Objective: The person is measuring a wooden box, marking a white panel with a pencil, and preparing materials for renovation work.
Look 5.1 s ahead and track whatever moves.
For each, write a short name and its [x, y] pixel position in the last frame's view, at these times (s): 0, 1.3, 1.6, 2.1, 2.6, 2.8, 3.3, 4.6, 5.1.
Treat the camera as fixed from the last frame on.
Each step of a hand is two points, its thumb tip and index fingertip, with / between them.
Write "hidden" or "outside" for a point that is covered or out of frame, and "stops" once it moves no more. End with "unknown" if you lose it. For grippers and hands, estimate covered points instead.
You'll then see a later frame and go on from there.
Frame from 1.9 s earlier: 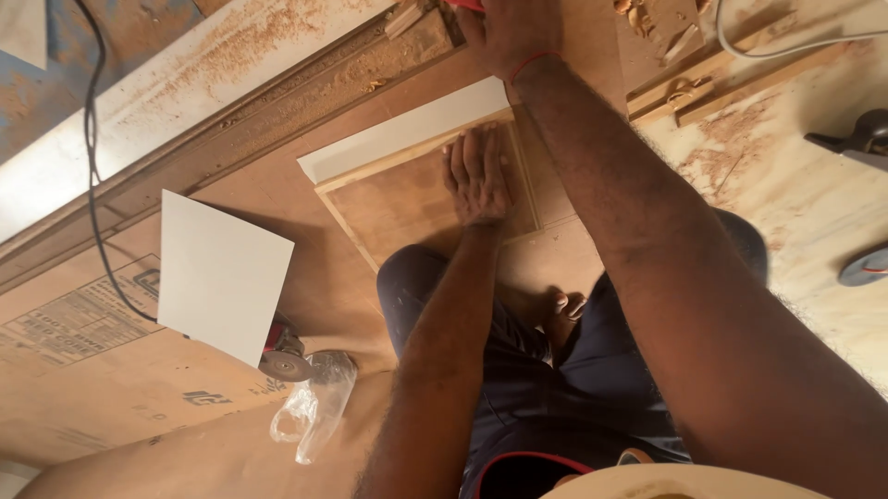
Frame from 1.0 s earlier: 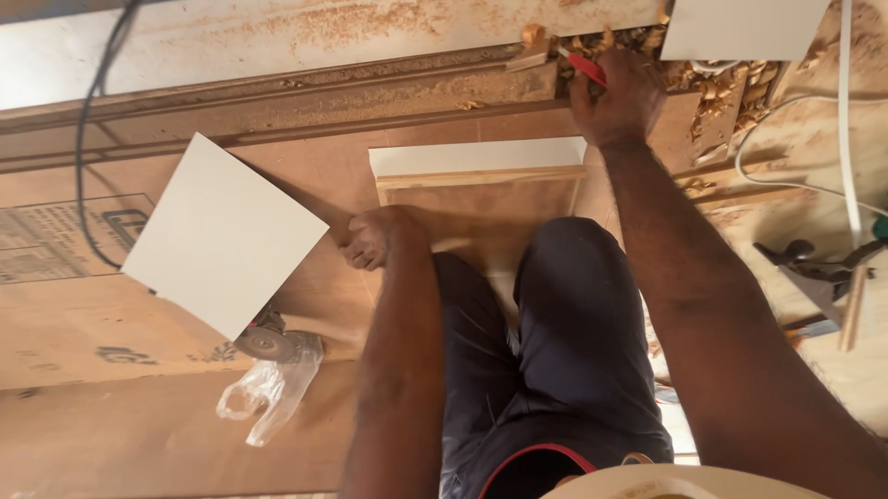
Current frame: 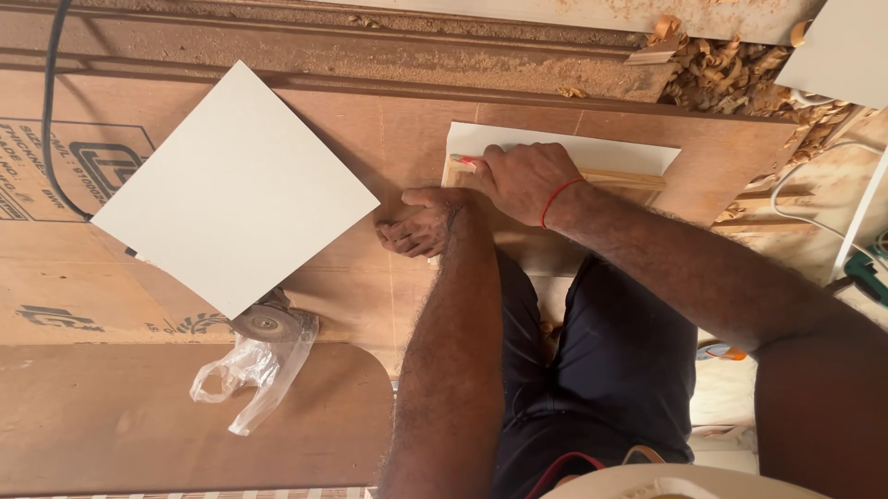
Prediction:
red utility knife: [468, 161] [699, 191] [622, 192] [495, 174] [501, 173] [569, 179] [702, 170] [553, 161] [696, 148]
left hand: [405, 194]/[390, 240] [414, 217]/[402, 262] [421, 212]/[410, 257] [436, 207]/[418, 252] [438, 204]/[420, 251] [438, 205]/[418, 245] [418, 205]/[405, 246] [435, 190]/[419, 233] [419, 193]/[407, 241]
right hand: [479, 166]/[505, 169] [711, 198]/[736, 203] [636, 206]/[639, 190] [524, 190]/[528, 170] [532, 185]/[536, 171] [590, 190]/[598, 178] [709, 191]/[717, 174] [559, 181]/[572, 170] [713, 168]/[734, 147]

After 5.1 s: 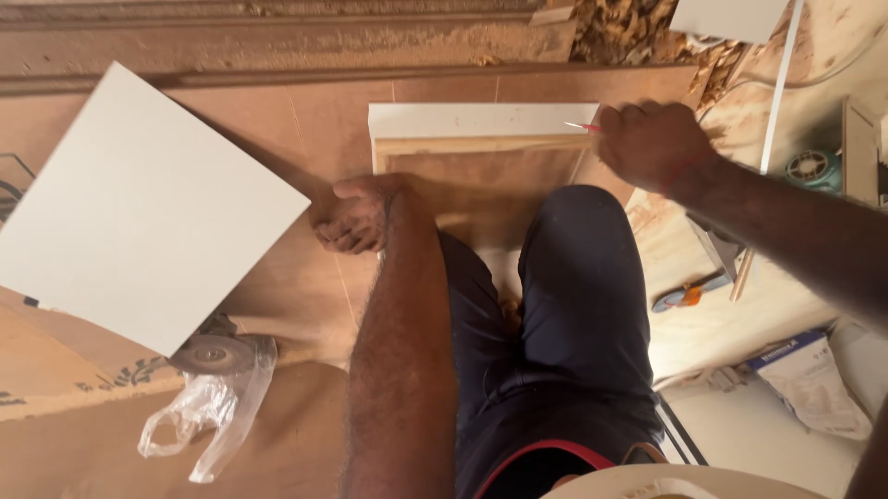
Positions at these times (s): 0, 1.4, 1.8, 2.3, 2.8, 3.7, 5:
red utility knife: [588, 128] [604, 55] [630, 38] [637, 39] [658, 37] [783, 55] [624, 281]
wood-framed plywood panel: [479, 191] [479, 191] [479, 191] [479, 191] [479, 191] [479, 191] [477, 122]
left hand: [336, 184]/[328, 235] [333, 180]/[321, 228] [333, 183]/[321, 230] [332, 175]/[325, 215] [315, 153]/[311, 190] [385, 96]/[289, 78] [321, 84]/[277, 47]
right hand: [605, 145]/[620, 125] [596, 65]/[616, 77] [610, 40]/[625, 58] [607, 35]/[617, 52] [610, 25]/[623, 28] [673, 2]/outside [542, 131]/[570, 113]

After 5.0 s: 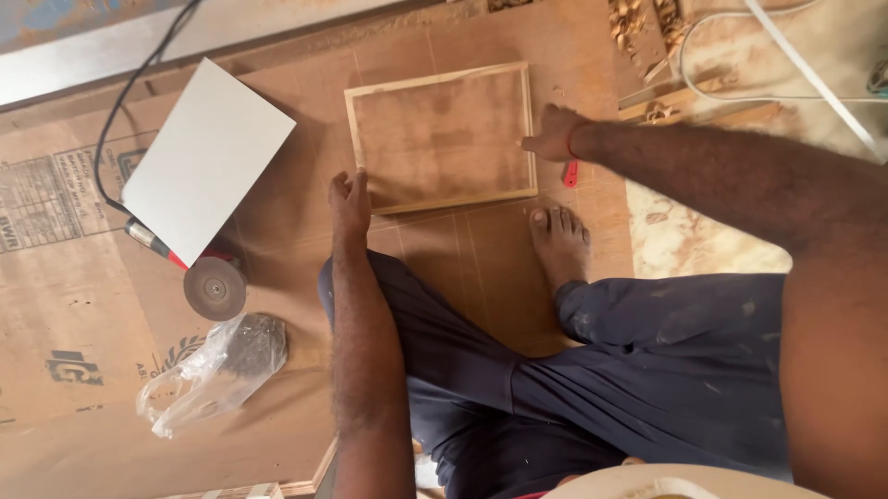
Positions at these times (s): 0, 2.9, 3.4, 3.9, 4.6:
wood-framed plywood panel: [441, 139] [409, 104] stops
white laminate sheet: hidden hidden hidden [478, 25] [419, 91]
left hand: [359, 170]/[343, 172] [457, 100]/[435, 51] [452, 89]/[415, 55] [349, 157]/[317, 167] [374, 192]/[321, 170]

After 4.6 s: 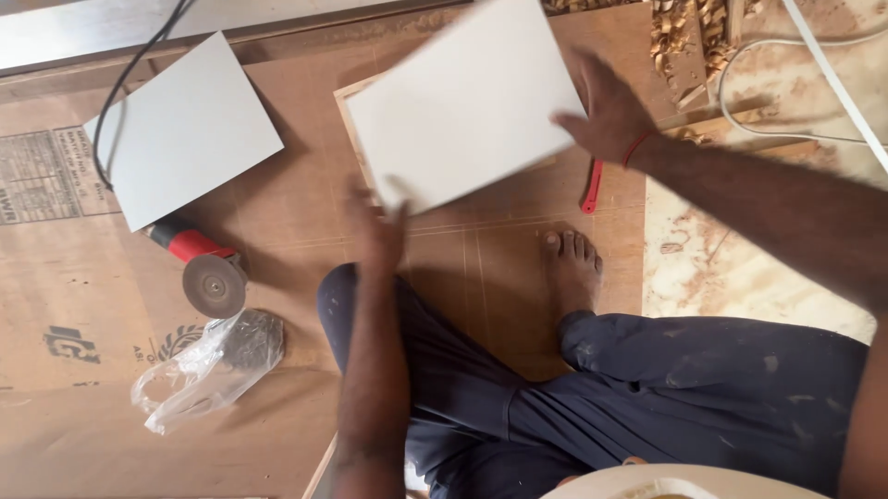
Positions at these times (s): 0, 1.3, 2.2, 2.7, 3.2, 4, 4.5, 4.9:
wood-framed plywood panel: [347, 111] hidden hidden hidden hidden [513, 83] [541, 79] [504, 75]
white laminate sheet with grey back: [183, 132] [183, 132] [183, 132] [183, 132] [183, 132] [202, 147] [177, 71] [417, 129]
white laminate sheet: [465, 108] [436, 138] [445, 143] [448, 142] [442, 152] [541, 66] [533, 66] [528, 67]
left hand: [407, 206]/[356, 181] [391, 239]/[374, 192] [404, 240]/[383, 196] [406, 215]/[360, 193] [379, 206]/[361, 201] [301, 180]/[256, 136] [158, 125]/[154, 101] [368, 195]/[339, 192]
right hand: [553, 120]/[570, 49] [545, 191]/[521, 136] [547, 195]/[524, 133] [536, 205]/[531, 136] [537, 187]/[531, 140] [539, 168]/[558, 81] [552, 162]/[566, 77] [530, 161]/[551, 86]

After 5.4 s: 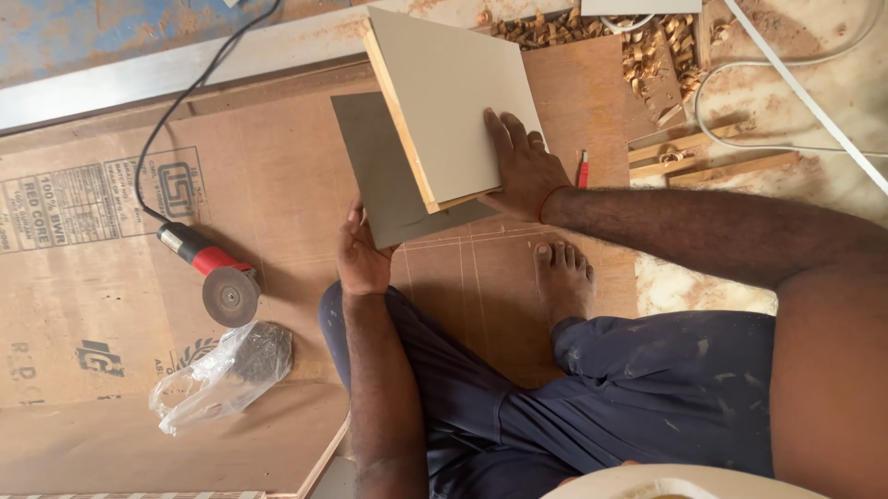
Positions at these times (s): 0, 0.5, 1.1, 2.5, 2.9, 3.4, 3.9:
wood-framed plywood panel: [405, 125] [345, 147] [442, 141] [434, 156] [426, 157] [424, 160] [401, 91]
white laminate sheet with grey back: [382, 177] [371, 219] [355, 176] [423, 143] [413, 135] [418, 144] hidden
white laminate sheet: [455, 108] [437, 144] [459, 145] [437, 170] [431, 170] [429, 174] [425, 135]
left hand: [346, 216]/[369, 190] [344, 183]/[374, 166] [400, 202]/[385, 179] [385, 210]/[344, 185] [371, 217]/[332, 193] [360, 208]/[339, 197] [366, 208]/[351, 196]
right hand: [479, 196]/[492, 107] [491, 225]/[469, 141] [523, 122]/[539, 88] [493, 151]/[501, 101] [495, 151]/[506, 100] [502, 139]/[505, 125] [508, 140]/[515, 116]

